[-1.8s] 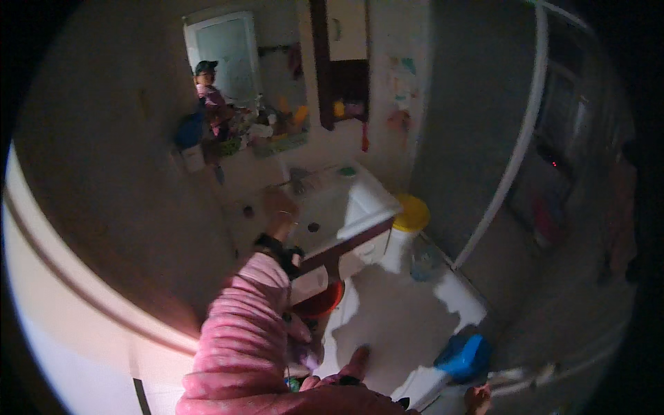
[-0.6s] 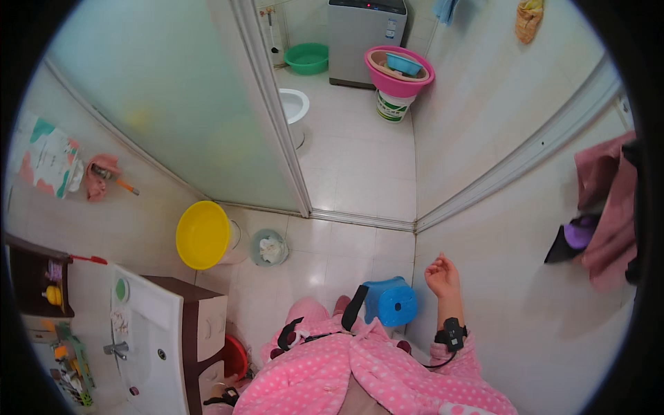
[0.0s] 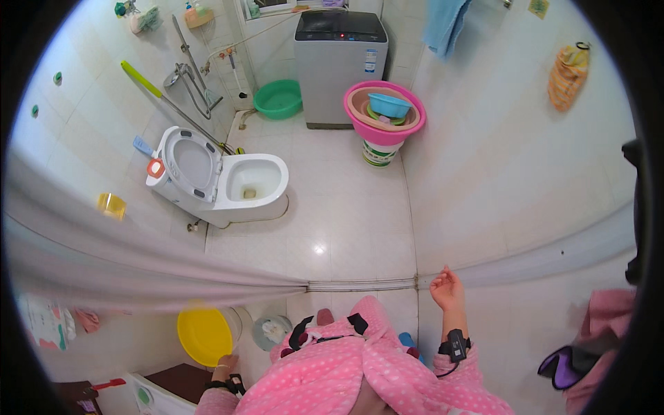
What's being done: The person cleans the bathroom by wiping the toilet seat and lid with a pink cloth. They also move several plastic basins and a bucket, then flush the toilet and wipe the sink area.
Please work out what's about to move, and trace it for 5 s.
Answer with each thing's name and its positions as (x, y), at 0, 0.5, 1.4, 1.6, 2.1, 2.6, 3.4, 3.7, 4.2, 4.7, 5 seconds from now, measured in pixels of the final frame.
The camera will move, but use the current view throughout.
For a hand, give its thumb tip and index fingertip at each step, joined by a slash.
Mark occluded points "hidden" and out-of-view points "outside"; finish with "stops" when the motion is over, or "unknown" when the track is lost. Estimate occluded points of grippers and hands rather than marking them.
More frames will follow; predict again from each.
left hand: (235, 357)/(237, 361) (286, 305)/(285, 309) (241, 201)/(238, 201) (235, 155)/(233, 159) (285, 158)/(279, 161) (316, 83)/(307, 86) (319, 81)/(313, 82) (323, 63)/(320, 64) (318, 58)/(317, 61) (303, 69)/(303, 70) (259, 118)/(259, 120)
right hand: (449, 270)/(448, 266) (439, 157)/(438, 155) (378, 82)/(375, 80) (383, 96)/(381, 95) (403, 134)/(402, 135) (419, 117)/(416, 117) (417, 114)/(415, 112) (414, 111)/(412, 110) (415, 110)/(413, 110) (415, 107)/(413, 106) (399, 98)/(398, 98)

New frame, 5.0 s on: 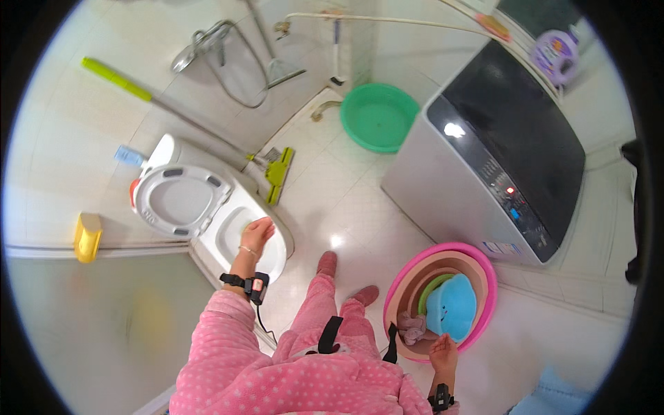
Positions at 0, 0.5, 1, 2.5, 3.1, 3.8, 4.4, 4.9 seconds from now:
peach basin with nested small basins and cloth: (438, 305) (438, 305) (438, 305) (438, 303) (446, 312) (490, 311) (515, 222) (574, 134)
left hand: (266, 220)/(268, 220) (223, 244)/(212, 251) (232, 244)/(209, 240) (392, 302)/(382, 300) (398, 311)/(388, 313) (413, 302)/(407, 302) (374, 237)/(398, 222) (283, 242)/(297, 230)
right hand: (449, 337)/(447, 335) (444, 318)/(442, 317) (438, 326)/(435, 325) (423, 361)/(420, 363) (430, 370)/(425, 366) (446, 389)/(445, 387) (498, 336)/(494, 334) (584, 201)/(580, 204)

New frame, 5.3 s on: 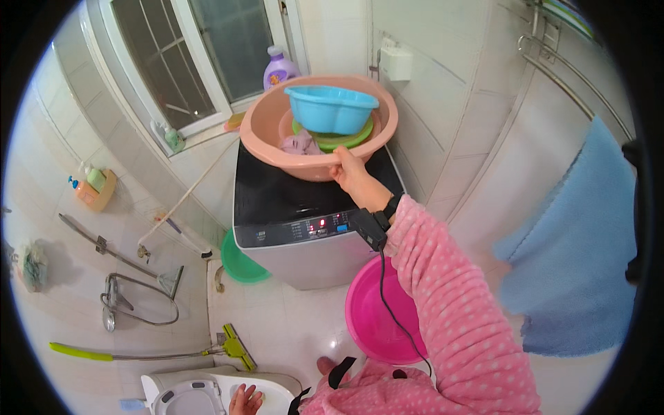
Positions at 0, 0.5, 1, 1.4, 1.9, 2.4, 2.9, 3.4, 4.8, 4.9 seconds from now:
large bright pink basin: (389, 309) (389, 309) (404, 309) (384, 320) (285, 342) (263, 335) (253, 322) (260, 319) stops
left hand: (240, 392)/(245, 384) (250, 384)/(255, 382) (278, 391)/(281, 389) (287, 397)/(291, 396) outside outside outside outside outside outside
right hand: (336, 147)/(335, 152) (405, 280)/(401, 279) (420, 353)/(416, 356) (421, 362)/(422, 361) (334, 358)/(336, 358) (294, 340)/(297, 342) (276, 326)/(280, 326) (289, 317)/(290, 318) (332, 251)/(335, 258) (335, 239)/(339, 246)

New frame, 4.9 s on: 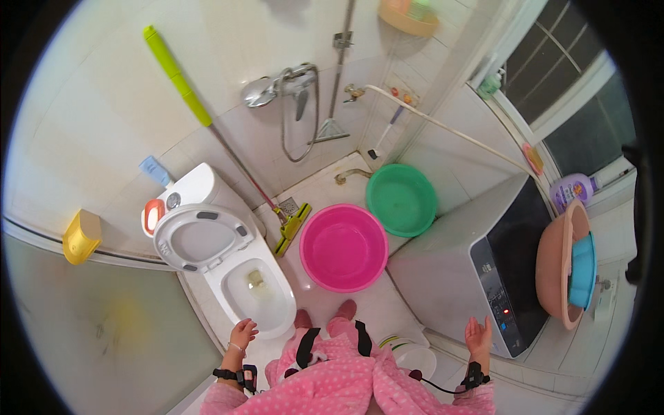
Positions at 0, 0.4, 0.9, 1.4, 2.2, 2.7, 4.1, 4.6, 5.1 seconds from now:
left hand: (252, 322)/(250, 320) (283, 317)/(279, 314) (289, 294)/(285, 291) (316, 172)/(311, 172) (333, 117)/(327, 115) (357, 123)/(350, 118) (253, 363)/(253, 361) (244, 347)/(244, 346) (267, 287)/(259, 281)
right hand: (486, 318)/(479, 322) (491, 317)/(485, 317) (482, 317)/(477, 314) (479, 223)/(495, 212) (475, 226)/(490, 217) (476, 227)/(489, 219) (437, 310)/(436, 307) (436, 322)/(433, 320) (441, 358)/(439, 357)

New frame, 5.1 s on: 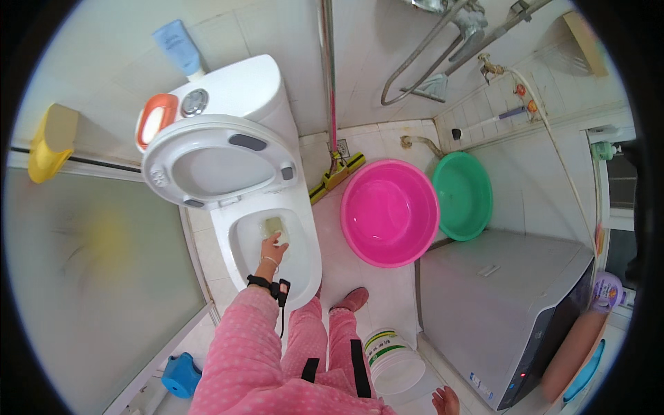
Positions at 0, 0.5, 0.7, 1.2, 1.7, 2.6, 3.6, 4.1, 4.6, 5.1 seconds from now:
left hand: (287, 245)/(279, 234) (295, 234)/(293, 233) (276, 254)/(274, 255) (284, 251)/(279, 244) (288, 239)/(286, 238) (241, 277)/(228, 269) (179, 111)/(177, 94) (177, 106)/(175, 100) (175, 104)/(181, 84) (179, 111)/(182, 86)
right hand: (447, 392)/(443, 387) (438, 402)/(435, 397) (439, 392)/(435, 388) (438, 385)/(435, 381) (436, 395)/(433, 392) (436, 380)/(431, 376) (422, 406)/(419, 402) outside outside outside

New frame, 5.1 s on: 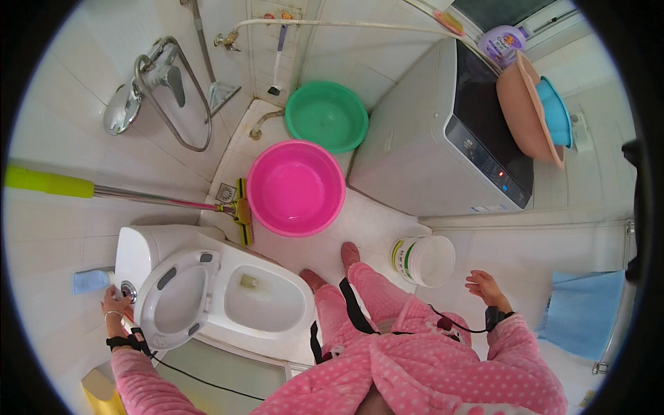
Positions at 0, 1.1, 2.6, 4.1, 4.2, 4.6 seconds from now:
left hand: (128, 299)/(113, 286) (228, 316)/(217, 311) (359, 411)/(352, 410) outside outside outside
right hand: (474, 275)/(471, 272) (478, 256)/(474, 253) (423, 273)/(414, 270) (313, 410)/(311, 404) (314, 414)/(311, 409) outside

